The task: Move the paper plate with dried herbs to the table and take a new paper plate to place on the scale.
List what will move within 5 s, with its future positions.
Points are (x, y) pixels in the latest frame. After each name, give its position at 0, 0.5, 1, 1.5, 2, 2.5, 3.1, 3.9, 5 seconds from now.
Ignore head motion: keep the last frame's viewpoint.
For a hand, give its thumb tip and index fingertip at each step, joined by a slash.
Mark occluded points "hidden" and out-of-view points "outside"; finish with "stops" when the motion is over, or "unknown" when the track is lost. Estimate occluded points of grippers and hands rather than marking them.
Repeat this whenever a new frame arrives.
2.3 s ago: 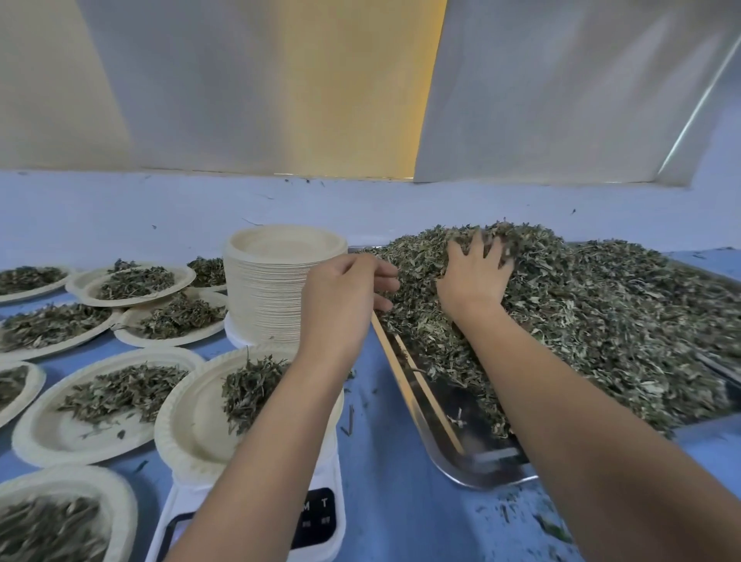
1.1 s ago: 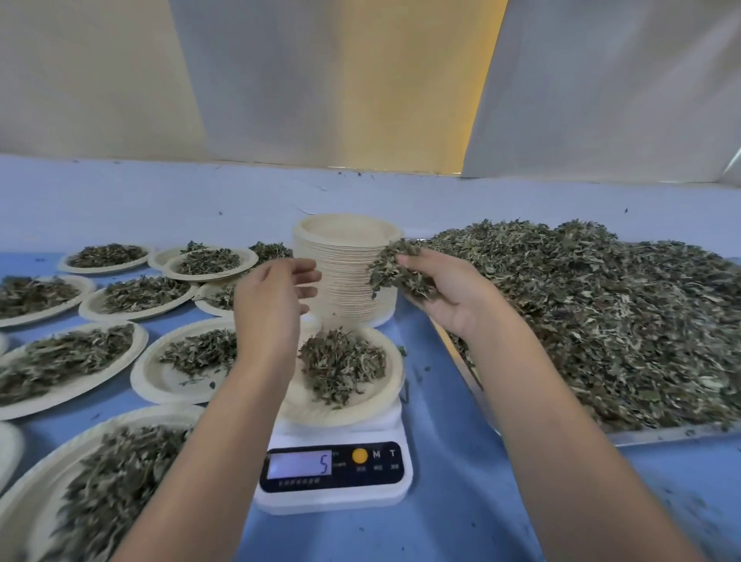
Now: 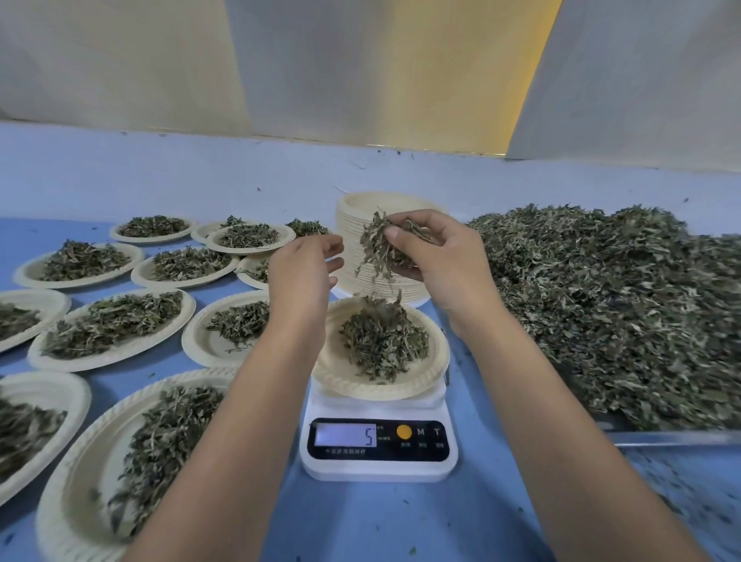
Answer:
small handful of dried herbs: (389, 245) (386, 242) (390, 238) (391, 238) (388, 243) (393, 242) (477, 274) hidden hidden
left hand: (320, 248)/(341, 236) (319, 251)/(341, 240) (319, 251)/(339, 238) (317, 252)/(335, 240) (312, 252)/(332, 238) (312, 252)/(330, 239) (374, 249)/(398, 240) (415, 263)/(443, 252) (295, 314)/(294, 338)
right hand: (383, 232)/(384, 223) (387, 231)/(381, 223) (391, 224)/(387, 217) (394, 222)/(380, 219) (389, 230)/(371, 236) (394, 227)/(377, 235) (477, 253)/(459, 256) (535, 300)/(521, 280) (438, 321)/(440, 330)

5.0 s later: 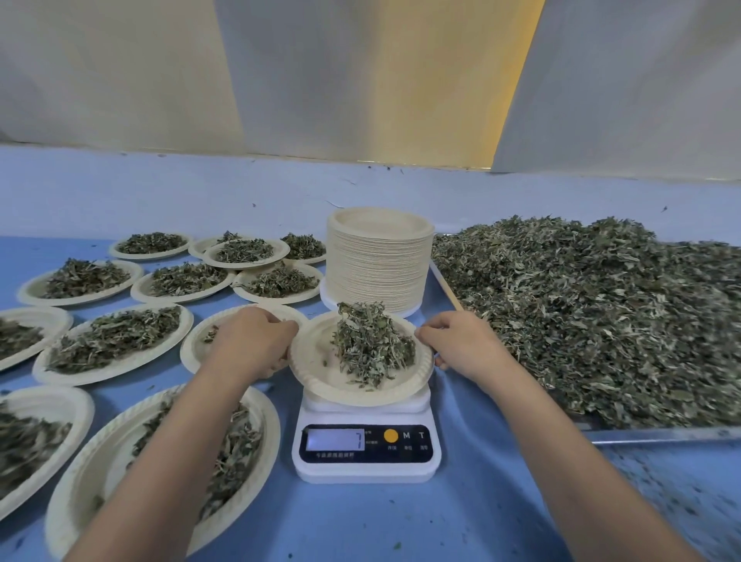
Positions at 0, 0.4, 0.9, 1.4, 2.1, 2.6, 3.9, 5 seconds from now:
paper plate with dried herbs: (361, 356) (354, 342) (252, 299) (214, 291) (207, 294) stops
beige paper plate: hidden hidden hidden hidden hidden (372, 219) (327, 222) (364, 355)
left hand: (288, 326)/(287, 349) (289, 326)/(291, 335) (151, 278)/(156, 266) (129, 287)/(147, 267) (168, 279)/(191, 260) (258, 275)/(282, 259) (267, 235)/(288, 250) (289, 327)/(298, 347)
right hand: (424, 330)/(427, 339) (412, 316)/(404, 325) (313, 300)/(314, 298) (257, 295)/(280, 285) (277, 257)/(273, 264) (365, 221)/(365, 232) (332, 261)/(321, 247) (414, 309)/(432, 325)

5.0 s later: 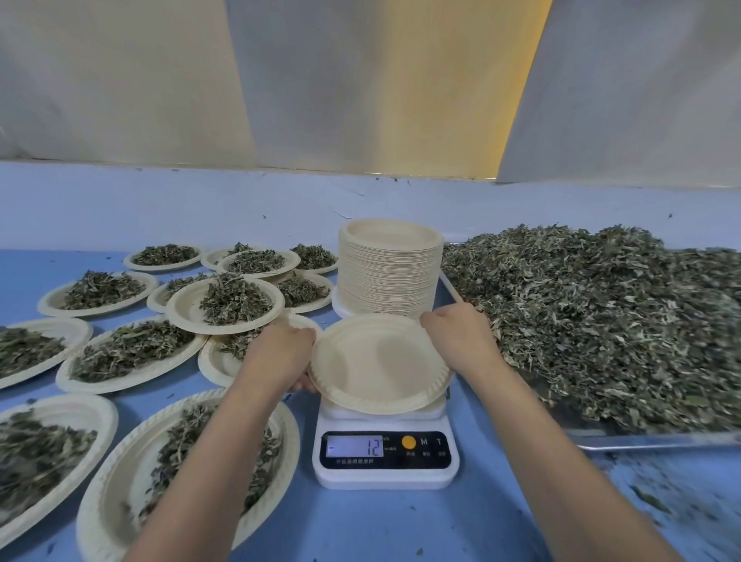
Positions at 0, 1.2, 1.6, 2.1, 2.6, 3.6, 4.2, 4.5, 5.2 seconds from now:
handful of dried herbs: hidden hidden hidden (535, 287) (420, 277) (394, 302) (393, 301) (392, 280) (393, 277)
left hand: (305, 335)/(314, 355) (429, 301)/(451, 311) (431, 309)/(452, 318) (407, 303)/(430, 310) (327, 279)/(350, 274) (327, 287)/(345, 283) (329, 293)/(347, 289) stops
right hand: (427, 317)/(446, 333) (485, 316)/(497, 290) (502, 329)/(501, 316) (538, 275)/(539, 271) (434, 243)/(427, 242) (397, 287)/(388, 267) (396, 287)/(382, 265) (400, 292)/(390, 259) (400, 282)/(389, 253)

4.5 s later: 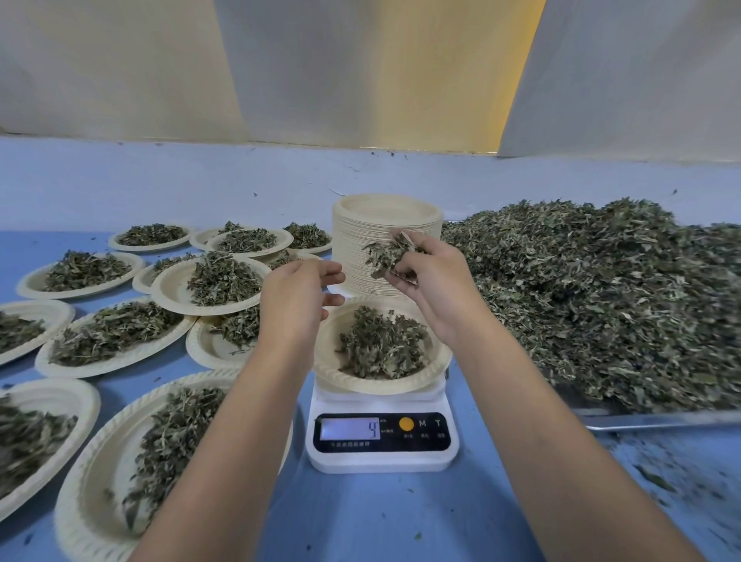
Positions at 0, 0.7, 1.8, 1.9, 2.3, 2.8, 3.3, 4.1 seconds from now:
handful of dried herbs: (389, 256) (389, 253) (390, 264) (397, 260) (519, 266) hidden hidden hidden
left hand: (322, 270)/(341, 265) (322, 273)/(344, 269) (324, 275)/(344, 267) (324, 272)/(343, 263) (414, 258)/(434, 251) (444, 265)/(464, 261) (401, 256)/(423, 251) (307, 300)/(312, 283)
right hand: (397, 269)/(387, 234) (397, 258)/(385, 227) (392, 260)/(372, 241) (398, 255)/(382, 235) (519, 264)/(505, 240) (546, 279)/(526, 262) (471, 256)/(466, 259) (429, 291)/(418, 280)

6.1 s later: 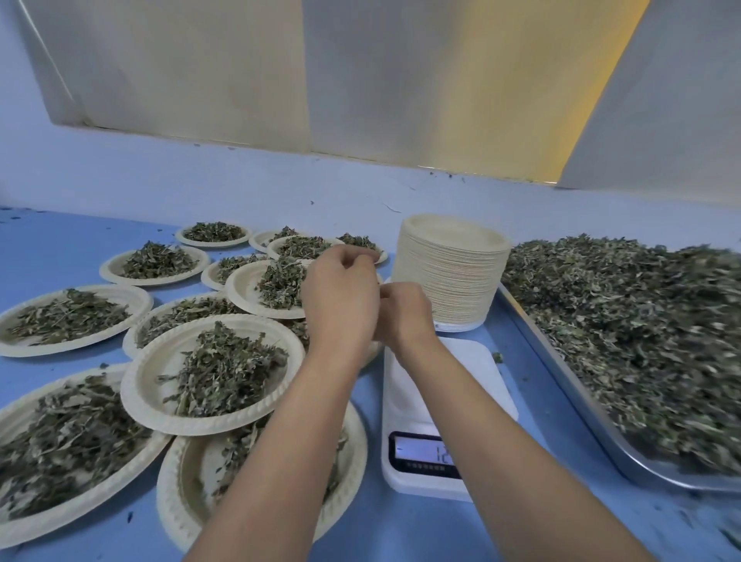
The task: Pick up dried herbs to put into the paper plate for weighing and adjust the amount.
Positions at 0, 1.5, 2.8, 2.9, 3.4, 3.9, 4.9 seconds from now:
beige paper plate: (455, 234) (460, 225) (458, 353) (453, 359) (452, 369) (460, 371) (460, 371)
left hand: (358, 265)/(381, 252) (412, 260)/(438, 254) (372, 300)/(378, 331) (371, 305)/(375, 340) (366, 316)/(367, 355) (497, 297)/(512, 317) (521, 298)/(549, 308)
right hand: (373, 305)/(368, 324) (460, 234)/(446, 231) (522, 315)/(499, 325) (519, 321)/(502, 341) (520, 330)/(509, 344) (556, 338)/(575, 307) (538, 324)/(539, 307)

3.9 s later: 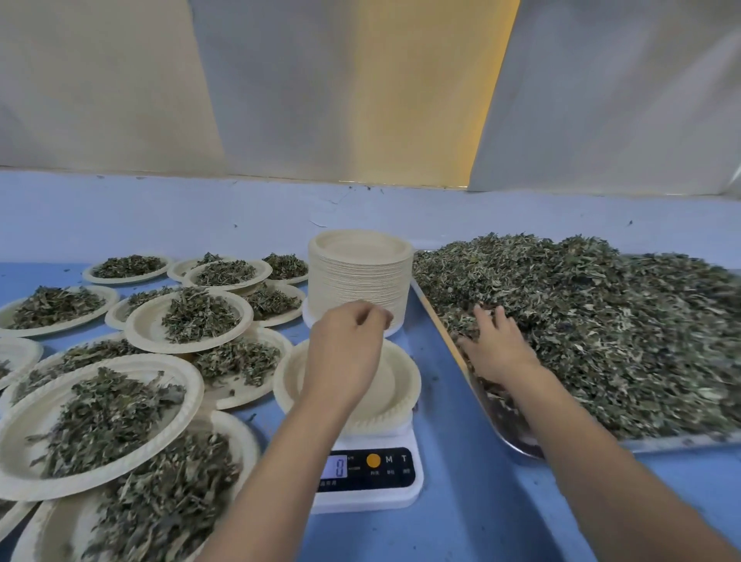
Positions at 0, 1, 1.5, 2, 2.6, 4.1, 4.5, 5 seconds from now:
large handful of dried herbs: hidden hidden (475, 323) (479, 299) (339, 322) (313, 313) (307, 311) (306, 319)
left hand: (376, 308)/(393, 325) (406, 304)/(429, 311) (402, 306)/(429, 312) (388, 307)/(413, 309) (309, 266)/(333, 274) (294, 291)/(288, 280) (295, 291)/(287, 281) (303, 297)/(294, 285)
right hand: (460, 335)/(478, 304) (448, 323)/(450, 306) (478, 314)/(477, 329) (492, 273)/(471, 269) (322, 298)/(323, 306) (343, 307)/(331, 308) (357, 310)/(338, 300) (317, 302)/(316, 284)

